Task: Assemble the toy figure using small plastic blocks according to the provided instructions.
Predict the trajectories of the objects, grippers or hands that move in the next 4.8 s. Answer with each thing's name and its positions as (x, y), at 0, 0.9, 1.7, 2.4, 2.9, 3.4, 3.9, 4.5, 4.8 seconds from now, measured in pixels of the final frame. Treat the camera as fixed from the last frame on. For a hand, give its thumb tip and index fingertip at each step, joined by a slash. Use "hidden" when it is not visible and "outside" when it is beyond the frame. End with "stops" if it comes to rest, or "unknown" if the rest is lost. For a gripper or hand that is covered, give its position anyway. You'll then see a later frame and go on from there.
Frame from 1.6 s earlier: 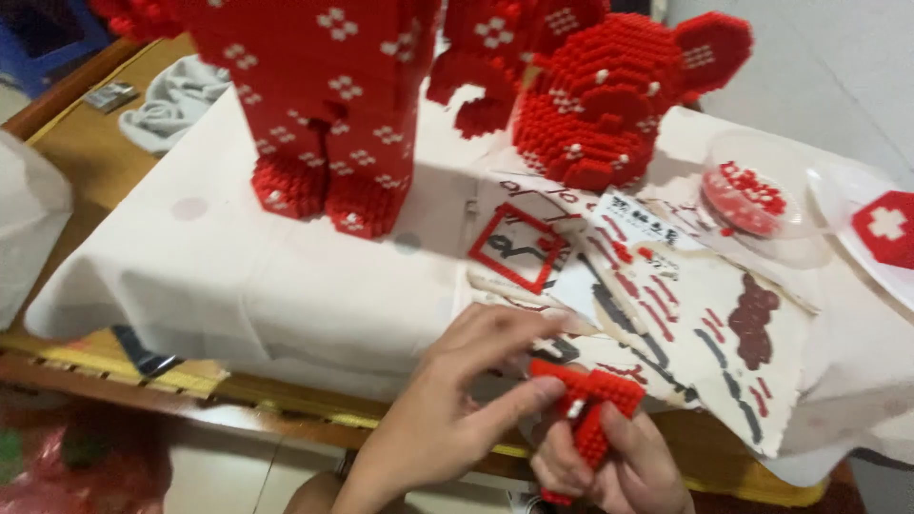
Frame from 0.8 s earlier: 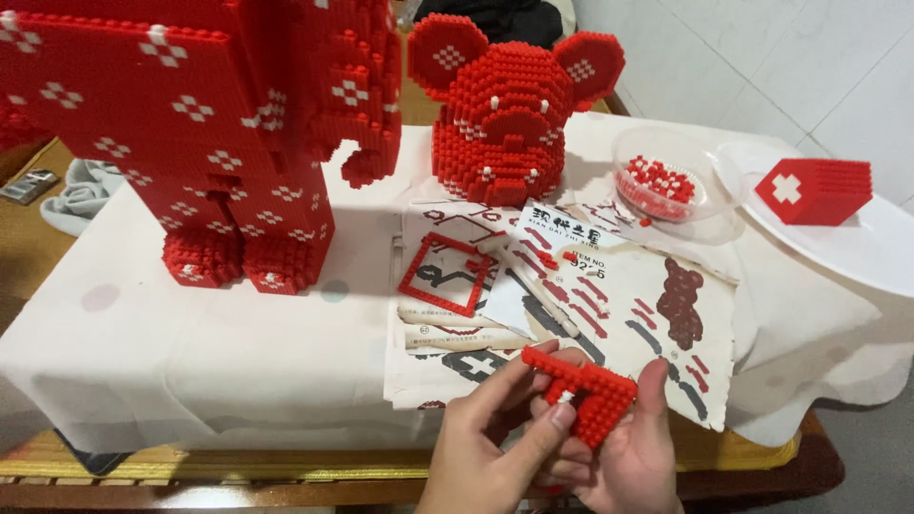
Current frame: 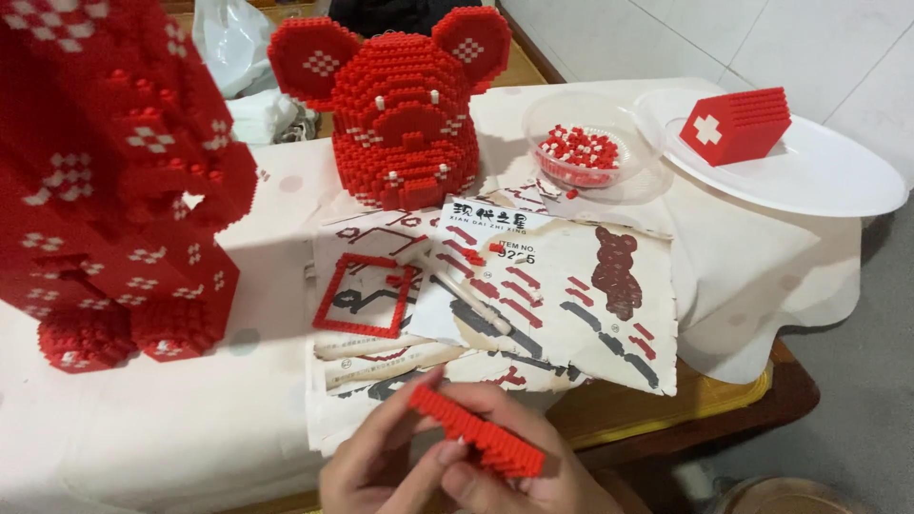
red pistol-shaped block assembly: (478, 435) (386, 416) (416, 408) (438, 406) (437, 408) (434, 407) stops
small white block piece: (461, 441) hidden (500, 402) (491, 404) (464, 392) (464, 382) (464, 391) (457, 391) (455, 388)
left hand: (468, 445)/(434, 374) (312, 397)/(421, 373) (418, 401)/(409, 394) (433, 414)/(423, 344) (445, 425)/(433, 352) (444, 425)/(431, 351) (439, 417)/(427, 349) (442, 417)/(430, 345) (446, 420)/(430, 344)
right hand: (453, 471)/(424, 401) (533, 303)/(533, 284) (493, 413)/(488, 392) (485, 401)/(490, 385) (466, 400)/(469, 396) (472, 379)/(472, 381) (480, 391)/(477, 384) (470, 394)/(470, 385) (473, 392)/(470, 384)

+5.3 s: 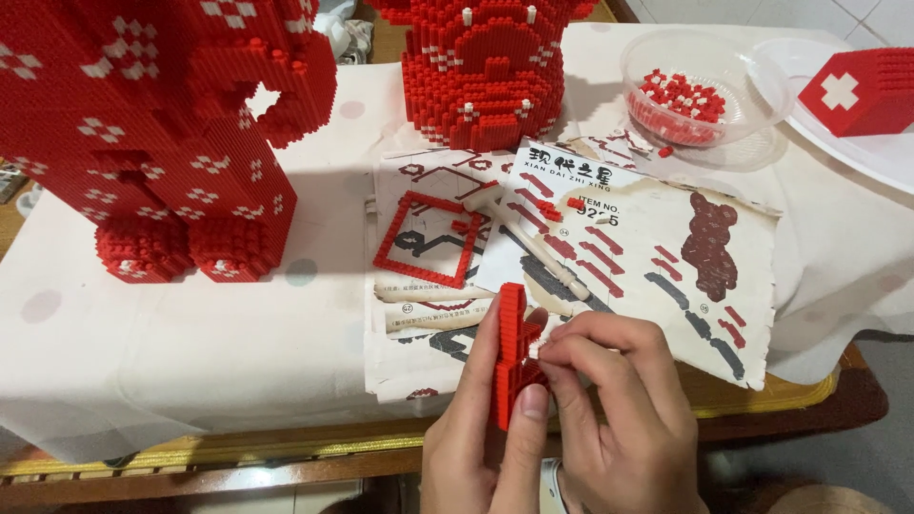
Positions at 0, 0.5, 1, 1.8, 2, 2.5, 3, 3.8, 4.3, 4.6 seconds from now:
red pistol-shaped block assembly: (511, 361) (495, 368) (494, 379) (491, 386) (494, 386) (497, 387) (497, 387) (496, 388) (495, 384) (490, 379)
small white block piece: (537, 348) (522, 362) (523, 376) (522, 393) (525, 394) (527, 396) (527, 397) (524, 395) (524, 386) (522, 378)
left hand: (534, 389)/(507, 298) (525, 380)/(500, 312) (525, 392)/(502, 324) (514, 404)/(493, 334) (521, 405)/(500, 335) (519, 408)/(501, 338) (520, 405)/(502, 338) (526, 409)/(505, 344) (524, 402)/(504, 344) (519, 396)/(505, 340)
right hand: (556, 358)/(554, 345) (541, 369)/(537, 356) (557, 386)/(537, 373) (531, 390)/(549, 379) (534, 387)/(550, 378) (538, 397)/(553, 385) (530, 398)/(550, 386) (534, 396)/(537, 383) (536, 387)/(533, 379) (529, 369)/(526, 368)

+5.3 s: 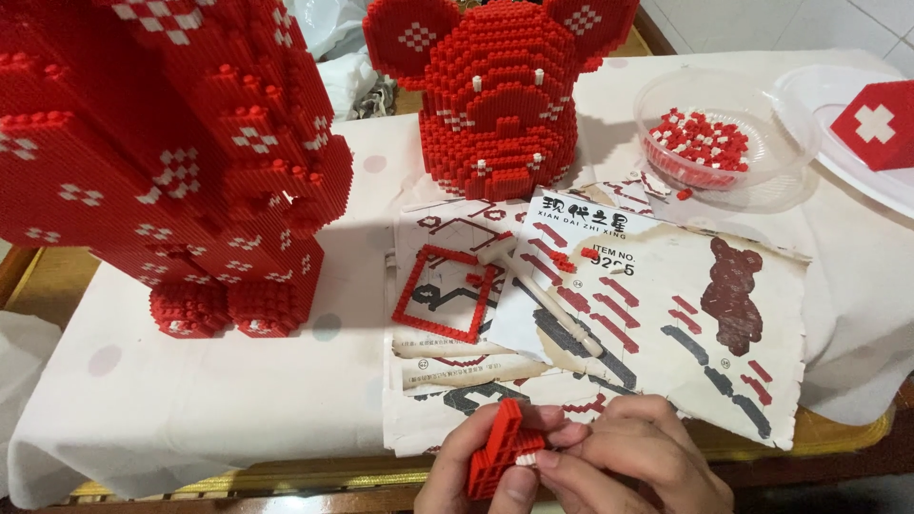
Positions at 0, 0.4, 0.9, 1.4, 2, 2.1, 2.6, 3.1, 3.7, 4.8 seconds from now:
red pistol-shaped block assembly: (501, 450) (498, 451) (496, 452) (492, 466) (497, 469) (495, 463) (507, 448) (499, 452) (502, 449) (486, 434)
small white block piece: (527, 460) (524, 460) (521, 458) (512, 468) (515, 480) (512, 476) (513, 455) hidden hidden hidden
left hand: (524, 472)/(519, 409) (520, 471)/(513, 411) (517, 467)/(514, 410) (502, 464)/(491, 410) (503, 469)/(492, 409) (499, 462)/(489, 404) (499, 457)/(506, 394) (512, 459)/(504, 412) (513, 447)/(511, 406) (492, 406)/(496, 375)
right hand: (543, 451)/(533, 448) (538, 449)/(532, 451) (533, 451)/(526, 449) (590, 451)/(593, 435) (539, 475)/(502, 439) (535, 464)/(499, 431) (521, 487)/(510, 453) (516, 481)/(522, 471) (519, 477)/(520, 466) (508, 470)/(505, 437)

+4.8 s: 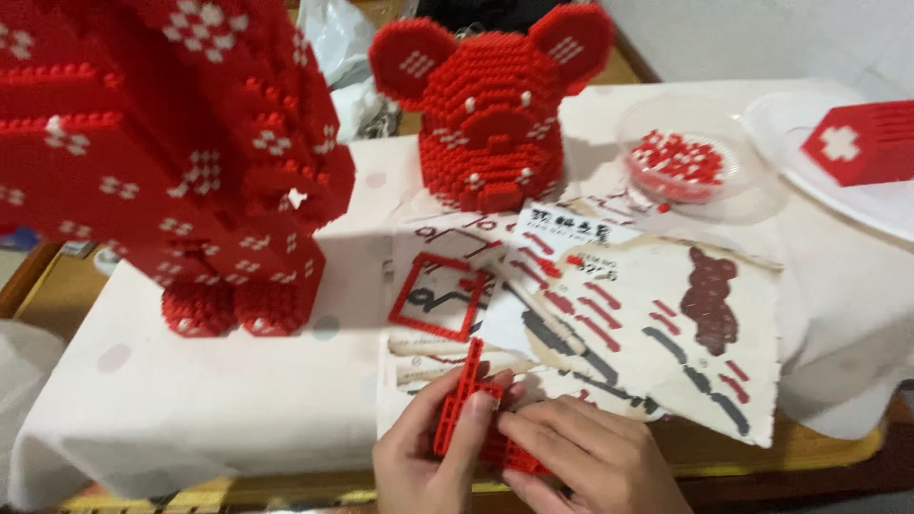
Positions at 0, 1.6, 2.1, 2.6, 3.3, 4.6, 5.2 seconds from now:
red pistol-shaped block assembly: (480, 421) outside outside outside outside (500, 462) outside
small red block: (550, 268) (550, 268) (550, 268) (550, 268) (549, 271) (371, 363) outside
right hand: (500, 455)/(497, 421) outside outside outside outside (480, 486)/(467, 449) outside

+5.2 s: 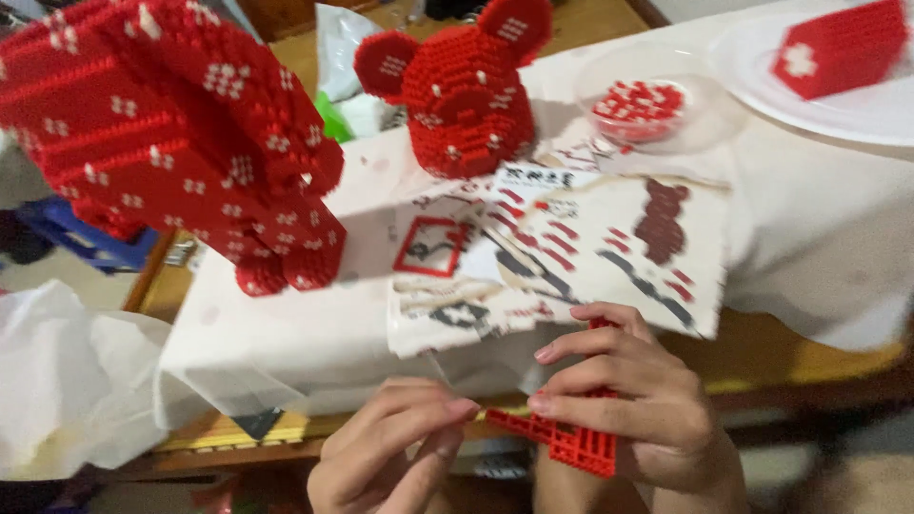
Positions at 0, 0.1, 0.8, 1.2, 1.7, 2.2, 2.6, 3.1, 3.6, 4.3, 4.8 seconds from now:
red pistol-shaped block assembly: (578, 431) (624, 506) outside hidden hidden hidden hidden hidden hidden hidden hidden
small red block: (473, 413) (483, 462) outside outside outside hidden hidden hidden hidden hidden hidden
left hand: (461, 427)/(464, 404) (476, 490)/(478, 465) outside unknown
right hand: (557, 424)/(535, 414) (596, 511)/(578, 473) outside unknown

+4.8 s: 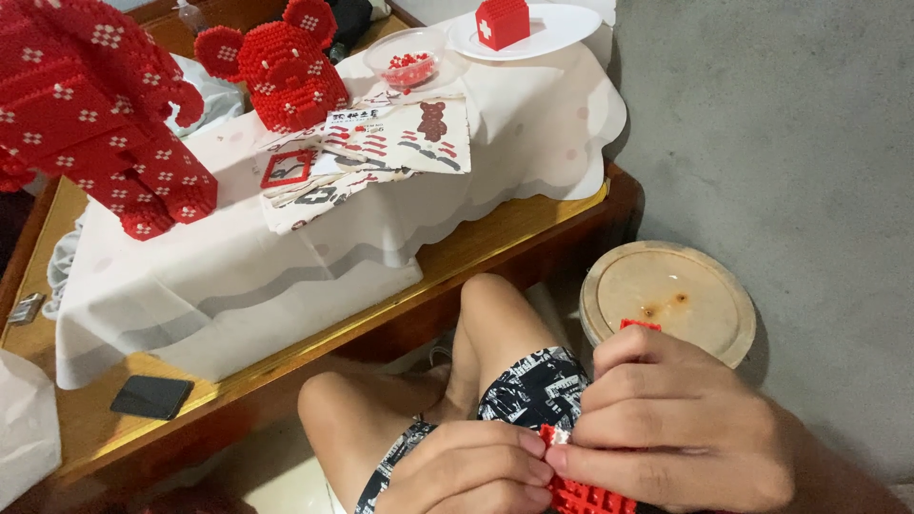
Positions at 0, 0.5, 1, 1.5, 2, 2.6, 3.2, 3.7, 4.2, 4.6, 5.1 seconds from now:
red pistol-shaped block assembly: (588, 485) (581, 477) (545, 396) (538, 390) (547, 412) (548, 393) (501, 352) (534, 409) (542, 390) (552, 387) (556, 372)
small white block piece: (561, 435) (552, 425) hidden hidden hidden hidden (498, 339) (528, 389) hidden hidden hidden
left hand: (534, 513)/(555, 497) (512, 504)/(547, 474) (529, 429)/(504, 389) (517, 411)/(499, 392) (513, 435)/(506, 425) (483, 407)/(472, 350) (483, 360)/(484, 328) (502, 371)/(518, 350) (529, 392)/(537, 360) (535, 394)/(544, 367) (536, 372)/(546, 351)
right hand: (592, 482)/(556, 463) (599, 462)/(546, 444) (529, 416)/(520, 386) (532, 411)/(522, 380) (537, 435)/(529, 402) (534, 370)/(534, 385) (506, 376)/(487, 347) (530, 403)/(527, 403) (546, 399)/(554, 426) (553, 412)/(539, 397) (557, 392)/(562, 399)

